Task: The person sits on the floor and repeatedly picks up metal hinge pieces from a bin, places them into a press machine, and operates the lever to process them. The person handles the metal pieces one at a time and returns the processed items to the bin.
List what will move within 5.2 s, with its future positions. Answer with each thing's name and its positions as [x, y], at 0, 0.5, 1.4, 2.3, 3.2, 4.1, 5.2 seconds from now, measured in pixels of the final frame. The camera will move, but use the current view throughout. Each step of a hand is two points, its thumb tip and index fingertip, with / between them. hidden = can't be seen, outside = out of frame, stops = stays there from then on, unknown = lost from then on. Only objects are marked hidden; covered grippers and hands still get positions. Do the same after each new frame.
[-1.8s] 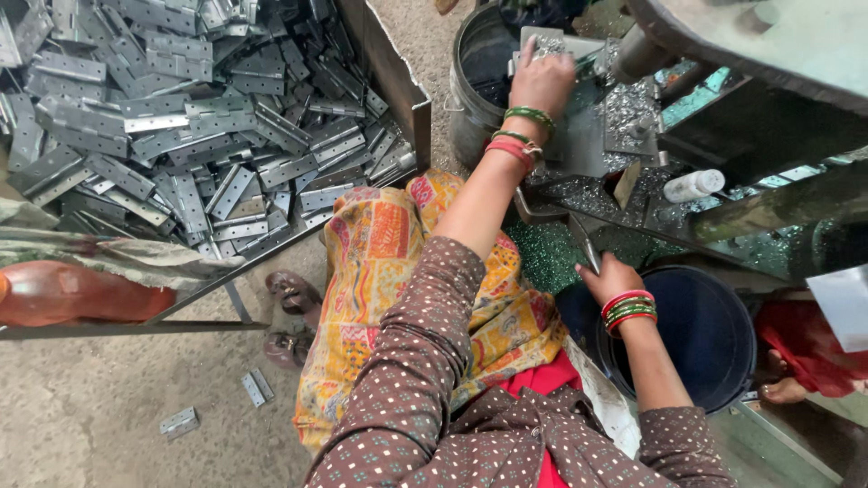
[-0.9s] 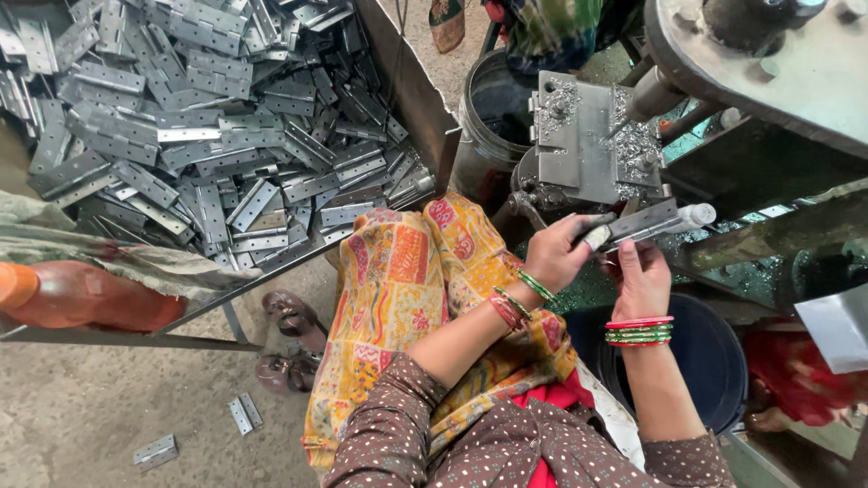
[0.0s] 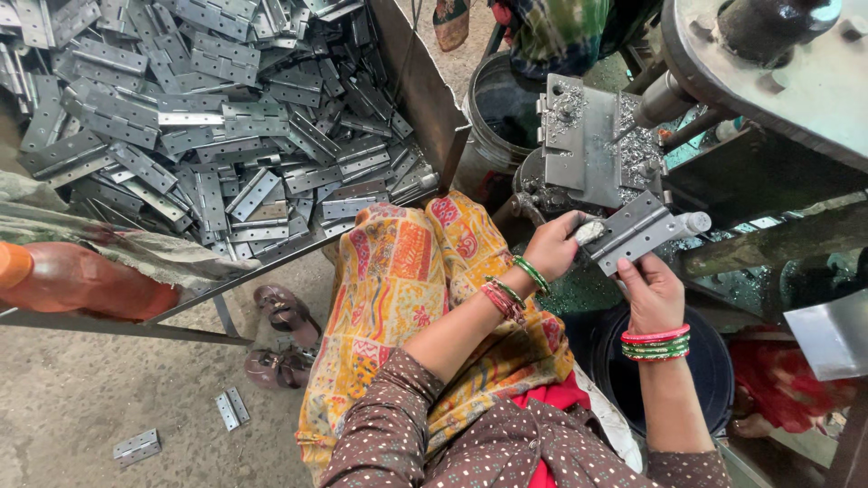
steel butt hinge: [633, 233] [641, 242] [594, 163] [585, 142] [589, 131] [592, 172] [598, 169]
metal press lever: hidden hidden [605, 272] [566, 280] [572, 281] [592, 273] [594, 270]
left hand: [582, 235]/[594, 222] [598, 265]/[618, 229] [604, 209]/[611, 187] [578, 170]/[579, 156] [580, 169]/[579, 162] [589, 210]/[589, 196] [592, 200]/[587, 180]
right hand: [623, 261]/[620, 250] [644, 260]/[640, 247] [605, 287]/[625, 275] [563, 296]/[576, 302] [566, 297]/[580, 300] [585, 289]/[604, 295] [583, 289]/[602, 293]

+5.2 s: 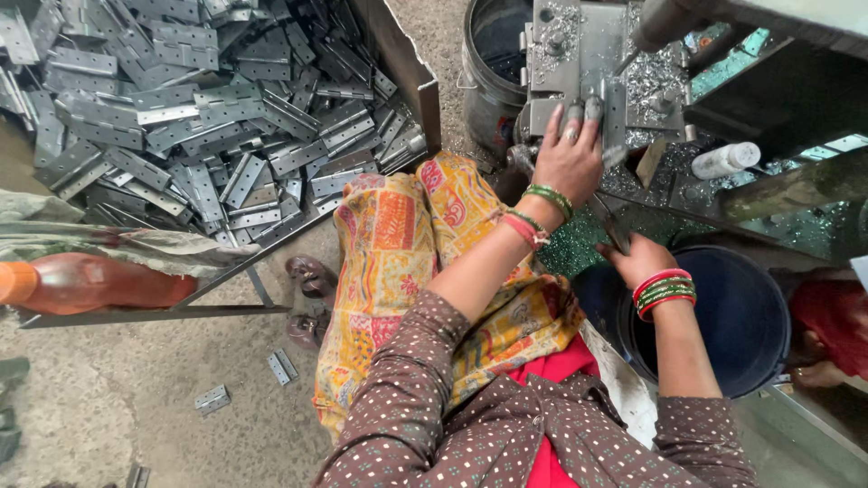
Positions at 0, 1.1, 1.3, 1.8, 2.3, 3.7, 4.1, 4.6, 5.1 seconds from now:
steel butt hinge: [605, 111] [597, 76] [595, 77] [596, 58] [597, 56] [598, 45] stops
metal press lever: [610, 226] [589, 239] [588, 239] [589, 237] [604, 233] [612, 226] stops
left hand: [594, 151]/[588, 128] [590, 113]/[589, 94] [586, 131]/[583, 117] [588, 111]/[583, 99] [592, 109]/[588, 103] [358, 130]/[357, 127] [352, 135]/[352, 118] [353, 140]/[352, 116] [344, 133]/[338, 107]
right hand: [596, 249]/[621, 250] [585, 255]/[603, 258] [579, 256]/[594, 256] [582, 255]/[601, 260] [597, 257]/[621, 261] [602, 251]/[626, 264] stops

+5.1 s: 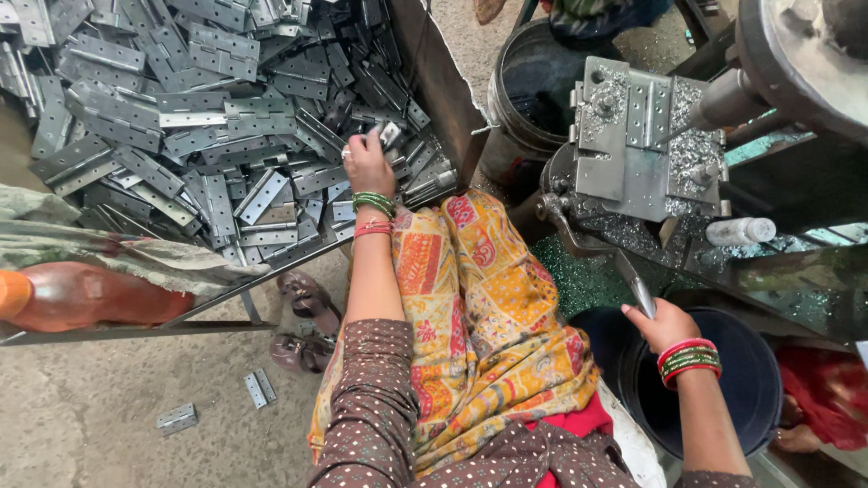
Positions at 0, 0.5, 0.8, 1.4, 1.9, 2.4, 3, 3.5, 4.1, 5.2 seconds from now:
steel butt hinge: [648, 113] [648, 113] [648, 113] [648, 113] [648, 113] [648, 113] [648, 113] [648, 113] [653, 92] hidden
steel butt hinge: [377, 138] [590, 144] [618, 171] [628, 181] [656, 184] [650, 178] [650, 168] [644, 172] [648, 159] [651, 134]
metal press lever: [635, 282] [625, 282] [625, 284] [635, 289] [639, 288] [634, 288] [617, 293] [607, 299] [625, 286] [614, 291]
left hand: [377, 157]/[377, 131] [571, 163]/[575, 126] [617, 194]/[609, 159] [632, 213]/[610, 179] [649, 226]/[644, 195] [647, 211]/[639, 185] [639, 203]/[636, 181] [637, 204]/[633, 180] [643, 190]/[635, 179] [640, 175]/[631, 166]
right hand: [624, 308]/[642, 325] [617, 308]/[637, 312] [615, 307]/[635, 313] [626, 312]/[648, 318] [627, 313]/[651, 316] [625, 311]/[647, 316] [604, 312]/[621, 314] [599, 312]/[613, 314] [618, 312]/[637, 316] [605, 311]/[623, 314]

